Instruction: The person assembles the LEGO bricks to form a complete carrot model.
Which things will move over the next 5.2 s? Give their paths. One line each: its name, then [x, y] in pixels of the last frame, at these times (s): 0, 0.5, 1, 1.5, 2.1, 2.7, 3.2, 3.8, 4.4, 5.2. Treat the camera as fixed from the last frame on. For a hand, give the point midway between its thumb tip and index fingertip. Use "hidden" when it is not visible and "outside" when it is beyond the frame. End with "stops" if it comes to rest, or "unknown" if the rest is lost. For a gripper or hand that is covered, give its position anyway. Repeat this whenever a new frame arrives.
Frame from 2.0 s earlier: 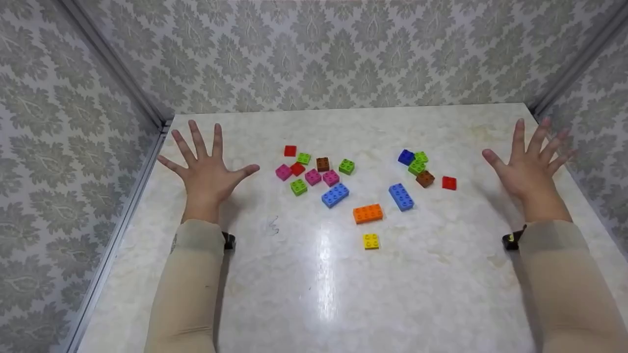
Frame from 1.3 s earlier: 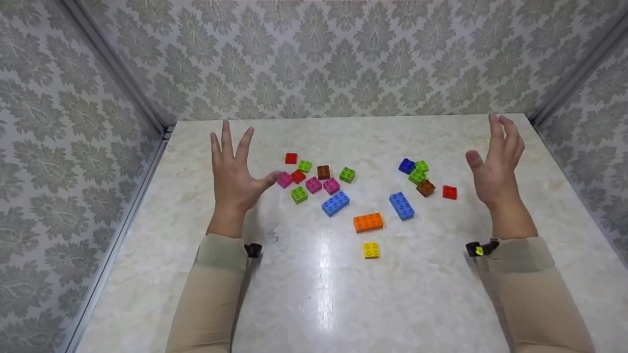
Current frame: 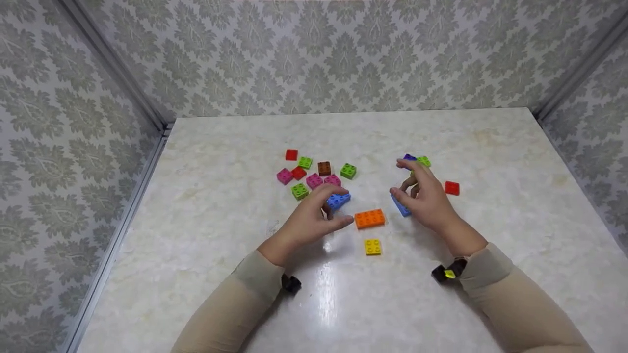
yellow square brick: [373, 247] [373, 247] [373, 247] [373, 247] [373, 243] [363, 230] [362, 231] hidden hidden hidden
orange rectangular brick: [370, 219] [370, 219] [370, 219] [369, 218] [371, 213] [373, 206] [369, 218] [366, 226] stops
left hand: [345, 205] [358, 226] [361, 235] [363, 243] [364, 242] [353, 228] stops
right hand: [387, 173] [377, 185] [369, 204] [369, 214] [371, 214] [372, 208] [369, 219] [366, 227] [362, 228] [359, 227]

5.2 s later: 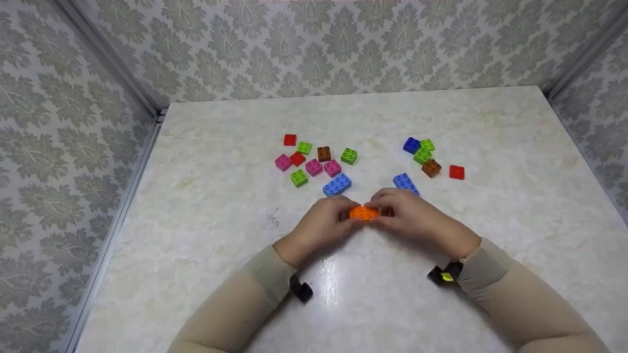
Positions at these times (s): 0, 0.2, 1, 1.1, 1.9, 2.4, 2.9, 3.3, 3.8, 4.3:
light blue rectangular brick: [337, 184] [337, 184] [337, 185] [337, 185] [341, 184] [344, 191] [347, 200] [346, 203] [348, 208] [350, 210]
left hand: [359, 215] [358, 215] [329, 185] [328, 186] [329, 185] [330, 191] [332, 202] [336, 203] [344, 209] [348, 210]

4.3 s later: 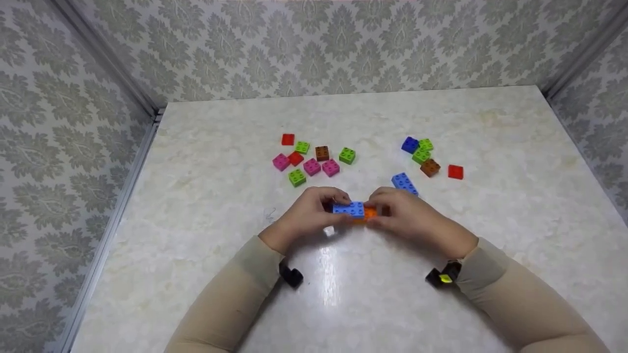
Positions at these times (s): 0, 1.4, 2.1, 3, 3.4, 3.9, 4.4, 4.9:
light blue rectangular brick: [404, 184] [400, 183] [399, 183] [377, 199] stops
right hand: [359, 213] [382, 181] [389, 180] [363, 197] stops

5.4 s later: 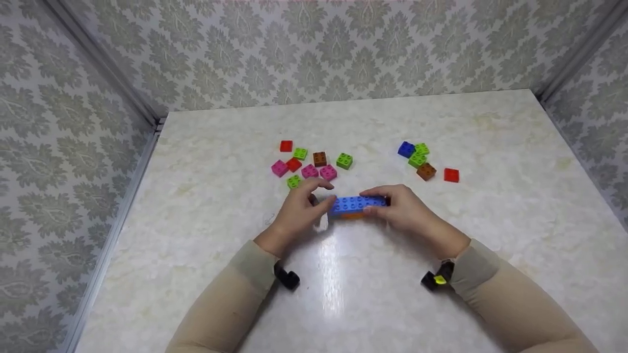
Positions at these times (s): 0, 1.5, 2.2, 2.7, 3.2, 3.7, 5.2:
lime green square brick: [293, 181] [302, 180] [318, 185] [327, 192] [334, 201] [334, 202] [332, 194]
left hand: [328, 192] [300, 179] [316, 185] [324, 191] [330, 200] [332, 199] [329, 192]
right hand: [357, 201] [356, 200] [356, 201] [357, 200] [356, 201] [356, 201] [420, 159]

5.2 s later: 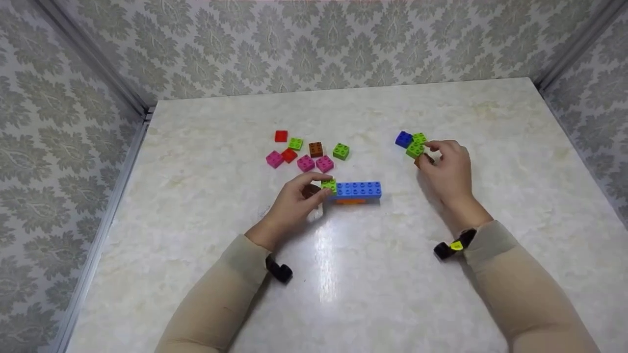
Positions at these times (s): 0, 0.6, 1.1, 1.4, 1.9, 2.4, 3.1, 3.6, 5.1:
brown square brick: [423, 160] [424, 161] [415, 161] [401, 166] [389, 171] [379, 178] [374, 183] stops
left hand: [326, 183] [326, 183] [327, 183] [326, 182] [327, 182] [327, 183] [327, 183] [327, 183] [305, 161]
right hand: [417, 149] [416, 160] [406, 159] [393, 164] [380, 169] [371, 177] [368, 176] stops

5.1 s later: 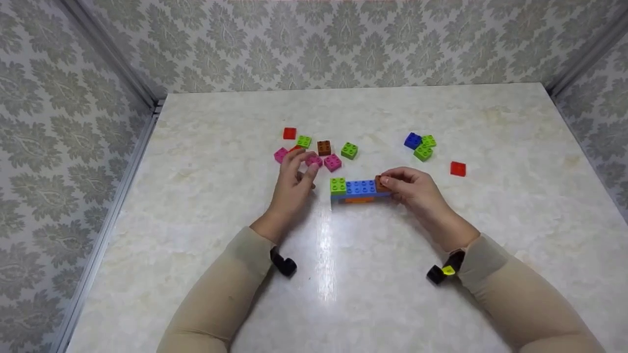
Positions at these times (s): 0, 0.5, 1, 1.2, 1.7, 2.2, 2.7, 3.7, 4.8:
pink square brick: [313, 161] [314, 161] [313, 165] [314, 162] [330, 164] [347, 173] [353, 182] stops
left hand: [313, 159] [309, 160] [307, 167] [311, 164] [322, 165] [340, 176] [345, 185] stops

